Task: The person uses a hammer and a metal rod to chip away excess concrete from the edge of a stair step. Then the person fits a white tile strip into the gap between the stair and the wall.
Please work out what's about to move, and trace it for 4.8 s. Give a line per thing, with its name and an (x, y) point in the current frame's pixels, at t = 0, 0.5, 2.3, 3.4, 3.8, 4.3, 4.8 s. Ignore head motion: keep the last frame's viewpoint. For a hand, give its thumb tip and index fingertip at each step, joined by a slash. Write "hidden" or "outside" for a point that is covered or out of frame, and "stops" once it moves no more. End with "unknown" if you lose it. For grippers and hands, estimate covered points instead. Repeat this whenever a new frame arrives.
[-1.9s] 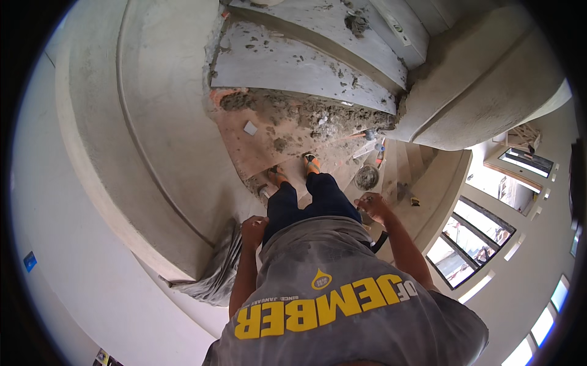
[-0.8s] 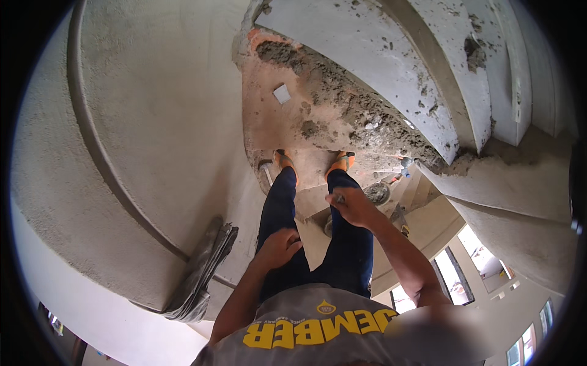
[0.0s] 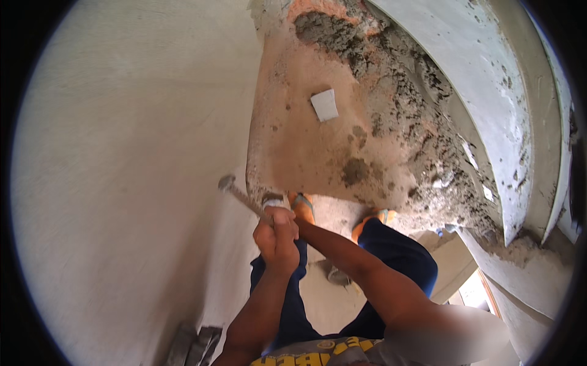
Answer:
ribbed metal chisel rod: (255, 208) (208, 257) (309, 253) (198, 85) (181, 74) (199, 69) (196, 52)
white-handled hammer: (272, 203) (271, 212) (295, 184) (271, 195) stops
small white tile piece: (324, 105) (324, 105) (324, 105) (300, 18) (341, 53) (347, 49) (347, 89)
left hand: (279, 213)/(289, 221) (228, 251)/(227, 223) unknown
right hand: (277, 230)/(277, 227) (272, 218)/(264, 216) (270, 130)/(267, 128) (312, 7)/(297, 2) (355, 45)/(345, 41) (361, 44)/(352, 36) (369, 85)/(351, 72)

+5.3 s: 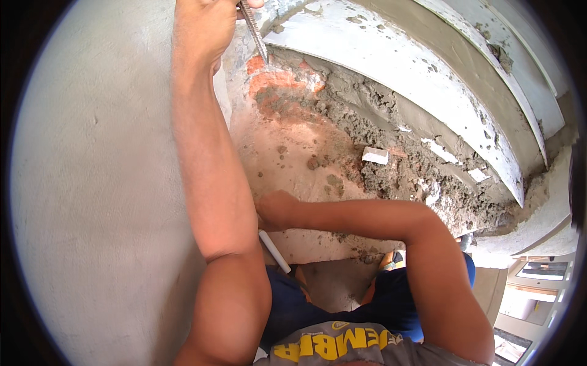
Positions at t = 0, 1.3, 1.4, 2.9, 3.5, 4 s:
ribbed metal chisel rod: (250, 22) (255, 40) (256, 40) (258, 37) (257, 37) (254, 40)
white-handled hammer: (266, 238) (336, 75) (344, 38) (282, 23) (292, 20) (284, 19)
left hand: outside (257, 38)/(258, 33) stops
right hand: (258, 226)/(267, 214) (352, 99)/(351, 104) (346, 65)/(341, 70) (288, 29)/(295, 31) stops

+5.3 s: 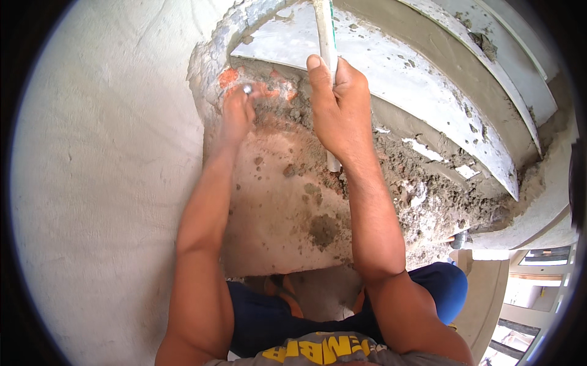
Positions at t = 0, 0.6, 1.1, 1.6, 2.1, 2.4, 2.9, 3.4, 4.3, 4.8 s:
ribbed metal chisel rod: (247, 92) (219, 66) (221, 68) (223, 61) (222, 58) (221, 55) (223, 72) (226, 73) (224, 68) (226, 57)
white-handled hammer: (327, 46) (278, 58) (245, 59) (226, 55) (232, 52) (234, 48) (230, 56) (326, 168) (308, 193) (299, 257)
left hand: (242, 93)/(249, 90) (218, 65)/(218, 70) (226, 65)/(227, 66) (227, 57)/(230, 56) (227, 57)/(229, 57) (227, 54)/(230, 52) (222, 63)/(221, 67) (228, 68)/(229, 71) (228, 65)/(226, 66) (229, 60)/(230, 58)
right hand: (313, 63)/(311, 88) (285, 82)/(293, 106) (245, 78)/(262, 79) (237, 58)/(248, 59) (244, 66)/(258, 70) (243, 64)/(257, 70) (246, 76)/(258, 78) (333, 175)/(338, 167) (321, 200)/(325, 189) (321, 251)/(319, 251)

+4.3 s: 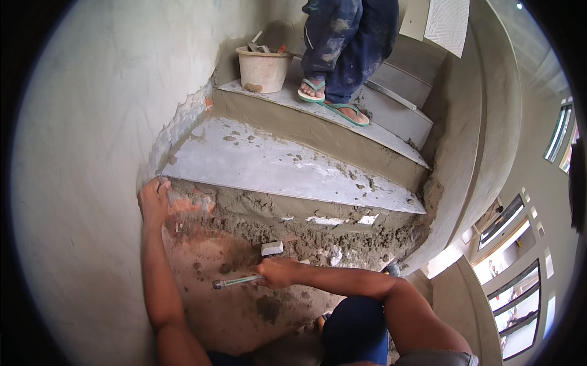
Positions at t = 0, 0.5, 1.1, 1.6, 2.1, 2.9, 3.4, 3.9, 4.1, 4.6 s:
ribbed metal chisel rod: (162, 185) (164, 175) (158, 180) (157, 170) (156, 172) (164, 171) (155, 173) (161, 174) (158, 168) (159, 165)
white-handled hammer: (246, 279) (256, 322) (220, 231) (216, 208) (208, 199) (196, 187) hidden hidden hidden hidden
left hand: (165, 183)/(164, 183) (167, 178)/(167, 177) (161, 174)/(158, 171) (155, 161)/(152, 160) (147, 158)/(144, 157) (161, 155)/(155, 155) (150, 158)/(143, 155) (157, 156)/(153, 159) (149, 161)/(141, 159) (156, 158)/(146, 155)
right hand: (258, 281)/(259, 273) (271, 312)/(269, 314) (247, 249)/(254, 248) (224, 224)/(233, 233) (202, 187)/(209, 195) (198, 170)/(204, 181) (188, 164)/(191, 169) unknown

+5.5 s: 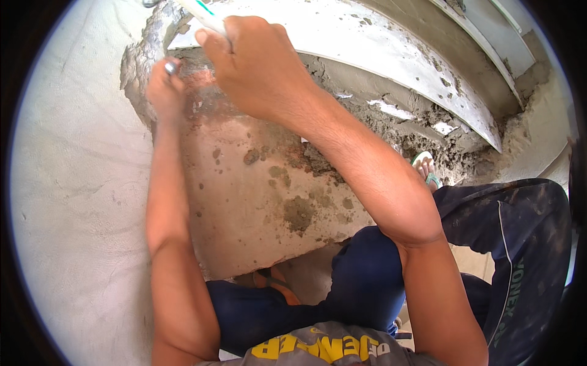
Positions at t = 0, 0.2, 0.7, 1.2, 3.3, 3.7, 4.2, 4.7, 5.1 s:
ribbed metal chisel rod: (172, 70) (193, 89) (150, 46) (156, 48) (167, 41) (166, 42) (165, 49) (192, 67) (162, 56)
white-handled hammer: (204, 15) (216, 8) (194, 23) (163, 34) (186, 25) (181, 27) (184, 21) (189, 13) outside
left hand: (172, 65)/(174, 58) (184, 80)/(190, 72) (152, 45)/(155, 39) (156, 41)/(155, 38) (163, 36)/(164, 31) (165, 36)/(166, 31) (165, 42)/(164, 36) (182, 72)/(189, 60) (163, 62)/(169, 54)
right hand: (206, 45)/(229, 61) (219, 36)/(241, 63) (205, 51)/(230, 77) (171, 32)/(192, 33) (195, 26)/(205, 26) (184, 26)/(196, 26) (173, 28)/(187, 18) (193, 36)/(200, 26) (225, 13)/(239, 24)

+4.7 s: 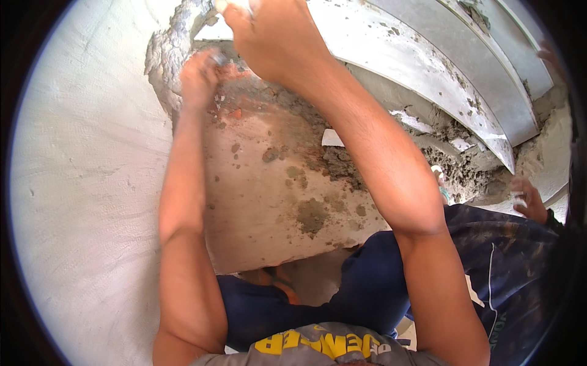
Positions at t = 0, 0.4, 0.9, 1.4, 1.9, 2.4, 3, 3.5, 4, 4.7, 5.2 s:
ribbed metal chisel rod: (218, 59) (189, 46) (195, 40) (196, 40) (194, 43) (201, 38) (199, 42) (200, 40) (204, 37) (203, 39) (203, 66)
white-handled hammer: (223, 6) outside (227, 17) hidden hidden hidden hidden hidden hidden hidden (207, 54)
left hand: (208, 63)/(215, 52) (189, 52)/(197, 44) (196, 36)/(200, 31) (194, 36)/(198, 37) (193, 33)/(197, 36) (195, 29)/(200, 30) (196, 34)/(201, 32) (198, 30)/(201, 30) (201, 28)/(203, 29) (206, 30)/(207, 33) (210, 60)/(210, 57)
right hand: (226, 30)/(234, 20) (262, 10)/(274, 23) (227, 28)/(252, 42) (197, 35)/(215, 35) outside (201, 10)/(220, 10) (210, 15)/(226, 18) outside (219, 17)/(240, 20) outside (222, 74)/(238, 91)

